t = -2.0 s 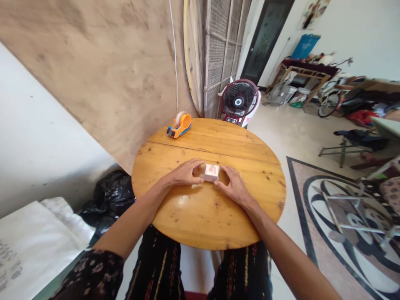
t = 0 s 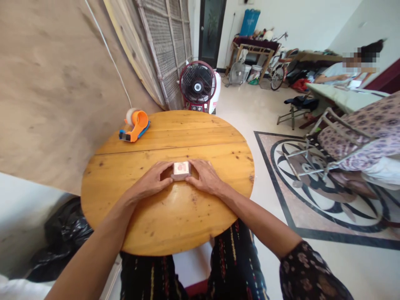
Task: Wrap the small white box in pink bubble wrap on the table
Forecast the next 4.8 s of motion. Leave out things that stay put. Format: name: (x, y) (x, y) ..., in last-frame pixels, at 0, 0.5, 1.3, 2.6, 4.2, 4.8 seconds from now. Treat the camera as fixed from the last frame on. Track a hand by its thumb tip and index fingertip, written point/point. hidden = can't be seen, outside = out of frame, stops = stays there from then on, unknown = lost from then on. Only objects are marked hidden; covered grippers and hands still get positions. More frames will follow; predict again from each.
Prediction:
small white box with red logo: (181, 170) (181, 171) (181, 170) (178, 171) hidden (173, 193)
left hand: (171, 179)/(177, 164) (162, 173)/(167, 161) (170, 178)/(180, 171) (175, 176)/(176, 169) unknown
right hand: (187, 179)/(186, 160) (192, 178)/(188, 158) (190, 175)/(185, 165) (178, 165)/(179, 165) (177, 137)/(182, 142) (178, 126)/(182, 132)

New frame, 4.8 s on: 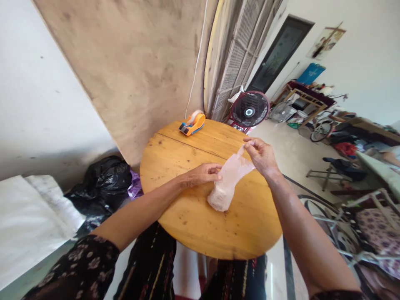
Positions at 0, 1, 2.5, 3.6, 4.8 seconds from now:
small white box with red logo: (219, 198) (223, 189) stops
pink bubble wrap sheet: (228, 180) (228, 181) (226, 183) (221, 184) (220, 182)
left hand: (226, 179)/(231, 173) (220, 175)/(226, 174) (216, 179)/(222, 164) (205, 167)/(207, 166) (213, 167)/(215, 169)
right hand: (245, 145)/(245, 150) (229, 153)/(232, 156) (230, 177)/(233, 173) (244, 178)/(244, 173) (240, 177)/(239, 176)

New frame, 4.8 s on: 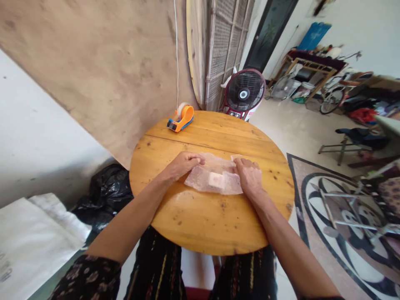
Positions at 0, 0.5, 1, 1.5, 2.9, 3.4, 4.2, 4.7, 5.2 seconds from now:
pink bubble wrap sheet: (214, 175) (222, 184) (215, 188) (212, 185) (204, 186) (207, 185) (212, 189) (214, 185) (212, 186)
left hand: (203, 161)/(206, 163) (208, 186)/(212, 160) (209, 205)/(217, 164) (209, 200)/(214, 161) (208, 200)/(215, 165) (208, 201)/(214, 163) (212, 182)/(219, 178) (208, 175)/(208, 176) (213, 185)/(214, 168)
right hand: (236, 166)/(236, 165) (232, 170)/(235, 162) (231, 171)/(233, 160) (224, 175)/(224, 167) (220, 204)/(209, 199) (215, 180)/(219, 164) (223, 173)/(223, 166) (227, 173)/(225, 166) (222, 176)/(218, 166)

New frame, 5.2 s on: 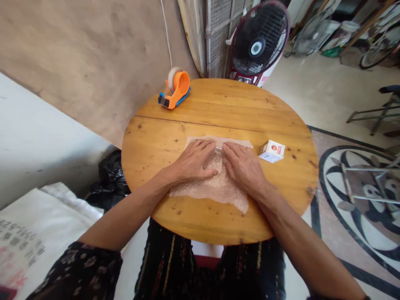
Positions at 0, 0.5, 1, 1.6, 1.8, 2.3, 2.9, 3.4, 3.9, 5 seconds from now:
small white box with red logo: (273, 152) (273, 152) (273, 152) (273, 152) (273, 152) (273, 152) (273, 152) (273, 152) (273, 152) (273, 165)
left hand: (215, 171)/(217, 150) (215, 174)/(215, 147) (215, 173)/(215, 146) (215, 174)/(217, 145) (217, 175)/(221, 147) (209, 156)/(209, 151) (213, 164)/(212, 146) (212, 168)/(218, 157) (214, 181)/(220, 156) (212, 185)/(219, 156)
right hand: (226, 159)/(222, 148) (231, 156)/(230, 144) (222, 159)/(216, 149) (221, 154)/(220, 142) (222, 155)/(219, 142) (222, 155)/(219, 143) (223, 155)/(221, 141) (223, 155)/(222, 141) (219, 175)/(221, 148) (268, 174)/(270, 156)

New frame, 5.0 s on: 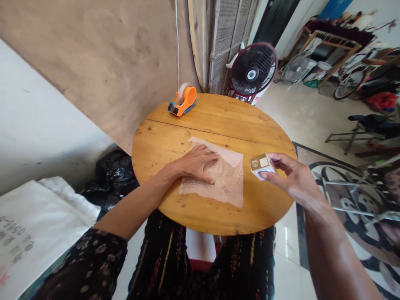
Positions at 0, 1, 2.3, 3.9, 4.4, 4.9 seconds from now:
small white box with red logo: (263, 166) (217, 165) (216, 165) (212, 162) (216, 162) (216, 163)
pink bubble wrap sheet: (213, 173) (213, 173) (213, 173) (214, 160) (217, 159) (218, 161)
left hand: (212, 183)/(219, 159) (213, 184)/(221, 149) (213, 175)/(226, 155) (215, 155)/(222, 157) unknown
right hand: (259, 173)/(261, 159) (214, 174)/(212, 153) (221, 174)/(219, 156) (220, 162)/(219, 163) (222, 160)/(219, 159) (221, 161)/(223, 166)

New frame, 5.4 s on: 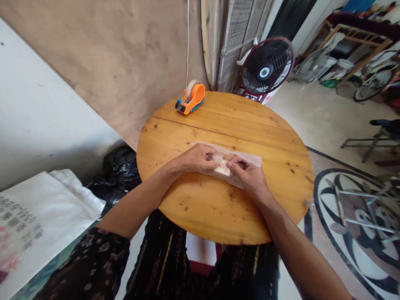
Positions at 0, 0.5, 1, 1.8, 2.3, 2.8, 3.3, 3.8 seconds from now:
pink bubble wrap sheet: (225, 165) (226, 166) (225, 167) (225, 173) (226, 174) (227, 173) (228, 166) (228, 165)
left hand: (216, 164)/(208, 164) (215, 165)/(209, 164) (220, 157)/(211, 168) (211, 178)/(226, 166) (209, 174)/(220, 166) (218, 172)/(226, 164) (222, 170)/(228, 163) (224, 164)/(220, 162)
right hand: (228, 162)/(231, 168) (228, 161)/(230, 167) (238, 158)/(234, 159) (227, 181)/(224, 161) (227, 178)/(223, 160) (234, 185)/(231, 169) (233, 169)/(234, 172) (233, 165)/(239, 172)

